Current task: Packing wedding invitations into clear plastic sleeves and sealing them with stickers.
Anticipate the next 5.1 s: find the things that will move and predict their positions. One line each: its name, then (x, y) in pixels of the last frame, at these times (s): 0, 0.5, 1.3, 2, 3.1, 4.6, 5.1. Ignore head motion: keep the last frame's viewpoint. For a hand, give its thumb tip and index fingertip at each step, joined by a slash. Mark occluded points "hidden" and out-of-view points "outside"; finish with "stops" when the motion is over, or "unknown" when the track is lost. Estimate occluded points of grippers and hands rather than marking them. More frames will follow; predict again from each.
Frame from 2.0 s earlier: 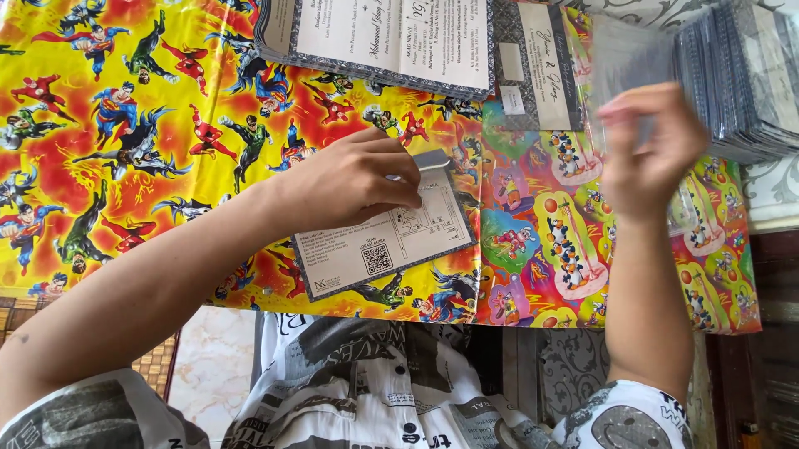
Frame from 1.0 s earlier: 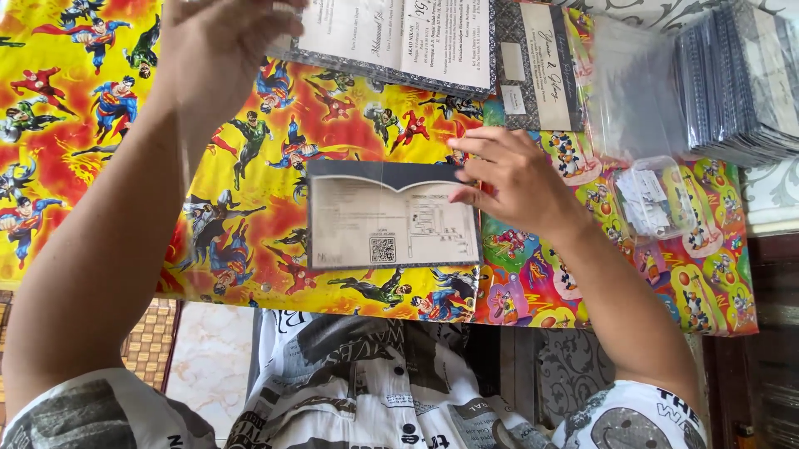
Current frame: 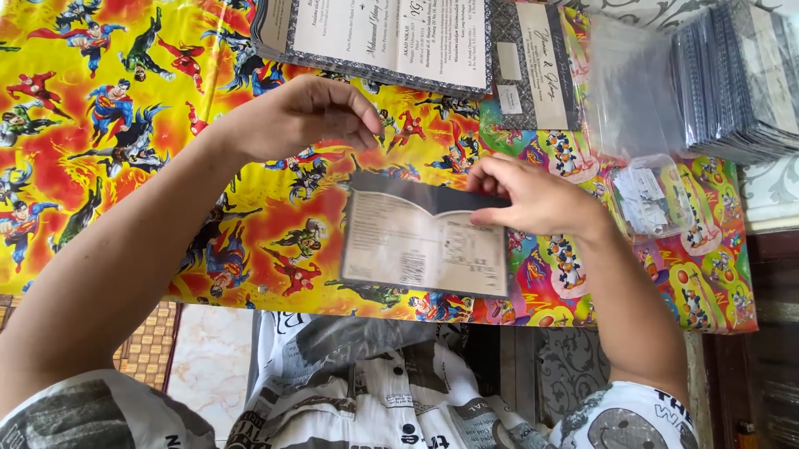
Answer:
navy and cream folded wedding invitation: (426, 234) (479, 203) (565, 47) (496, 81) (571, 73) (490, 77) (490, 84)
clear plastic sleeve: (356, 243) (398, 243) (403, 257) (416, 263) (437, 244) (405, 263) (398, 260)
left hand: (360, 123)/(378, 131) (364, 113)/(364, 123) (360, 167)/(375, 158) (390, 185)/(419, 148) (377, 196)/(418, 153) (373, 196)/(371, 162) (372, 193)/(367, 159)
right hand: (473, 218)/(473, 196) (520, 213)/(493, 160) (551, 118)/(572, 84) (492, 154)/(497, 120) (526, 144)/(534, 117) (487, 145)/(485, 118) (486, 150)/(486, 125)

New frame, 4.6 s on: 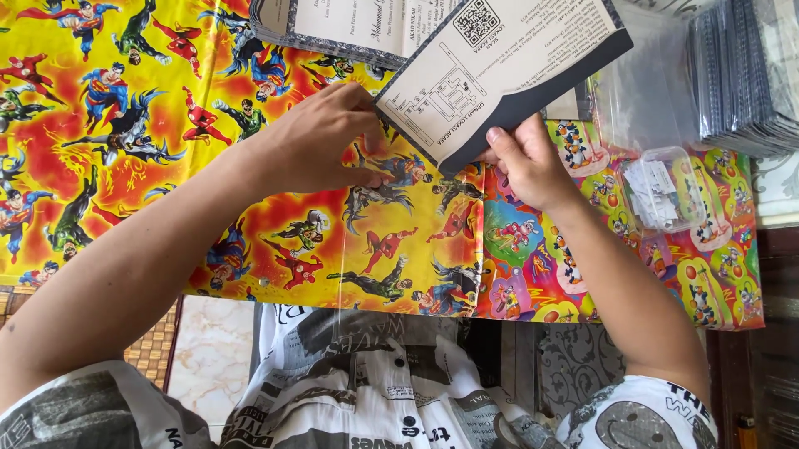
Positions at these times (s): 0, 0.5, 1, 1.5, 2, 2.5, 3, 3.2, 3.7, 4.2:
navy and cream folded wedding invitation: (502, 62) (502, 70) (472, 86) (479, 84) (485, 81) (499, 72) (497, 76) (489, 85) (501, 79) (491, 95)
clear plastic sleeve: (409, 256) (402, 253) (388, 258) (387, 262) (386, 259) (377, 252) (372, 248) (364, 247) (363, 244) (341, 232)
left hand: (377, 187)/(375, 151) (376, 183)/(371, 148) (369, 176)/(362, 127) (370, 158)/(370, 141) (368, 139)/(363, 148) (382, 119)/(377, 129) (391, 138)/(386, 112) (389, 137)/(385, 110) (393, 137)/(388, 112) (394, 124)/(388, 99)
right hand: (496, 135)/(494, 106) (494, 139)/(495, 114) (481, 147)/(478, 113) (485, 147)/(482, 114) (489, 143)/(488, 109) (498, 138)/(500, 97) (494, 140)/(495, 101) (489, 149)/(487, 117) (495, 143)/(497, 109) (471, 167)/(480, 152)

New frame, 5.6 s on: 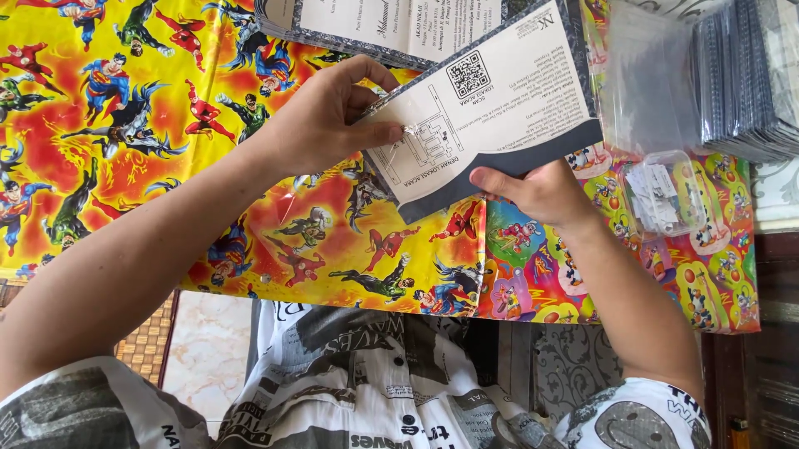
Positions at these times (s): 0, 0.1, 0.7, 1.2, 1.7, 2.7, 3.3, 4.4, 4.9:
navy and cream folded wedding invitation: (481, 112) (480, 112) (481, 112) (450, 130) (441, 138) (424, 145) (397, 162) (366, 186) (364, 191)
clear plastic sleeve: (331, 227) (331, 227) (331, 225) (337, 222) (339, 220) (348, 204) (351, 196) (365, 191) (364, 194)
right hand: (480, 172)/(483, 144) (498, 154)/(501, 113) (496, 154)/(503, 117) (491, 151)/(492, 127) (482, 164)/(481, 133) (476, 169)/(474, 126) (460, 188)/(482, 117) (479, 147)/(487, 119) (471, 160)/(482, 119)

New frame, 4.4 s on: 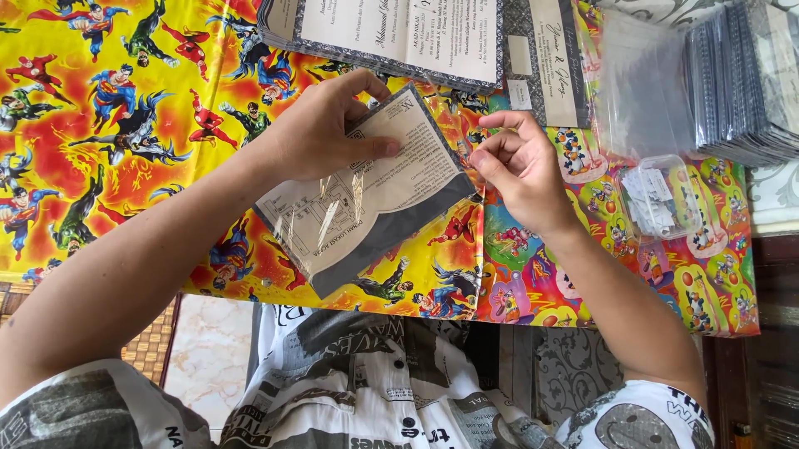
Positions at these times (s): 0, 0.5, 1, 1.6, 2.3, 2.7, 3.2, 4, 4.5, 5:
navy and cream folded wedding invitation: (366, 191) (363, 196) (361, 212) (377, 203) (412, 198) (409, 208) (422, 200) (427, 157) (444, 116) (451, 89)
clear plastic sleeve: (365, 196) (363, 199) (363, 215) (377, 204) (414, 200) (410, 210) (423, 201) (427, 157) (444, 116) (451, 89)
left hand: (398, 149)/(384, 112) (401, 154)/(387, 115) (407, 148)/(399, 116) (396, 121)/(397, 111) (401, 126)/(397, 97) (403, 130)/(398, 109) (396, 114)/(373, 111) (377, 87)/(356, 84) (368, 70)/(348, 69) (360, 56)/(333, 54)
right hand: (476, 153)/(484, 126) (469, 166)/(478, 125) (451, 201)/(452, 142) (480, 157)/(492, 131) (482, 156)/(492, 118) (483, 157)/(490, 142) (545, 113)/(545, 97) (633, 194)/(651, 179) (648, 197)/(647, 169) (670, 198)/(645, 169)

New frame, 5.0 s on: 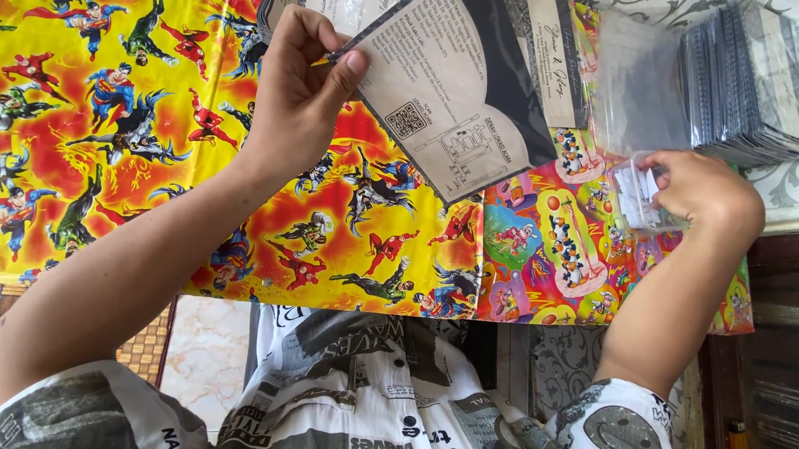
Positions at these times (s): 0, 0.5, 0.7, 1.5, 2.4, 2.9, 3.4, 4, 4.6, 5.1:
navy and cream folded wedding invitation: (452, 90) (440, 89) (429, 111) (423, 175) (388, 169) (370, 179) (344, 156) stops
clear plastic sleeve: (452, 90) (440, 89) (429, 111) (423, 175) (388, 169) (370, 179) (344, 156) stops
small white paper label: hidden (691, 107) (622, 99) (544, 114) (494, 175) (516, 190) (499, 191) (466, 178) (455, 191) (442, 184)
left hand: (361, 57)/(335, 55) (354, 53)/(332, 55) (360, 57)/(341, 58) (385, 86)/(371, 80) (424, 247)/(460, 197) (379, 185)/(349, 113) (394, 197)/(394, 125) (421, 198)/(422, 171) (427, 192)/(422, 188) (412, 159)/(410, 135)
right hand: (666, 198)/(641, 170) (694, 116)/(699, 88) (639, 85)/(636, 81) (549, 122)/(552, 122) (507, 167)/(488, 167) (524, 180)/(507, 183) (497, 210)/(490, 191) (469, 198)/(466, 187) (466, 207)/(471, 201) (453, 203)/(458, 193)

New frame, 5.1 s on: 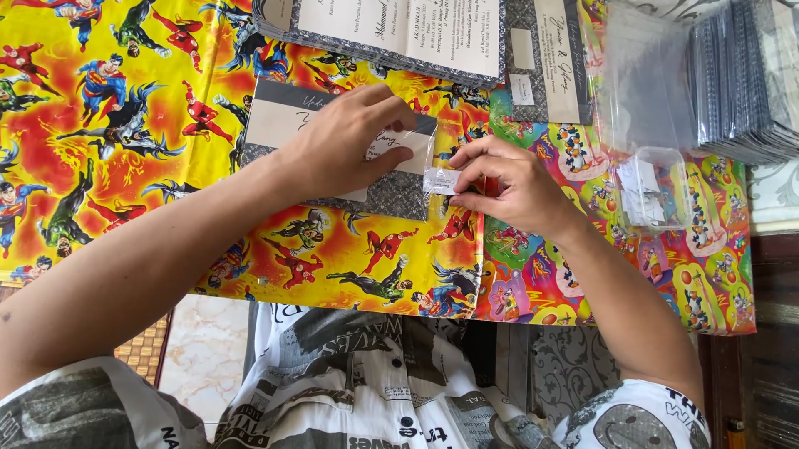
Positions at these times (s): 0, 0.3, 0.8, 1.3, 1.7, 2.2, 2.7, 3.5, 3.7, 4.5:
navy and cream folded wedding invitation: (338, 150) (338, 150) (340, 151) (349, 150) (353, 151) (361, 149) (365, 153) (368, 144) (367, 143) (370, 163)
clear plastic sleeve: (338, 150) (338, 150) (341, 151) (350, 150) (355, 151) (363, 149) (366, 151) (371, 141) (370, 140) (374, 162)
small white paper label: (442, 181) (450, 182) (445, 186) (442, 179) (455, 165) (468, 147) (447, 160) (442, 141) (427, 148) (415, 194)
left hand: (411, 155)/(410, 130) (399, 177)/(398, 145) (401, 158)/(395, 151) (410, 148)/(402, 143) (413, 149)/(408, 142) (416, 145)/(412, 137) (417, 151)/(417, 147) (419, 137)/(410, 132) (418, 134)/(409, 129) (420, 169)/(421, 165)
right hand: (453, 200)/(458, 190) (461, 199)/(462, 191) (456, 203)/(459, 194) (457, 199)/(462, 178) (469, 174)/(474, 159) (480, 158)/(488, 132) (466, 168)/(467, 139) (476, 165)/(461, 145) (476, 167)/(468, 147) (429, 208)/(426, 193)

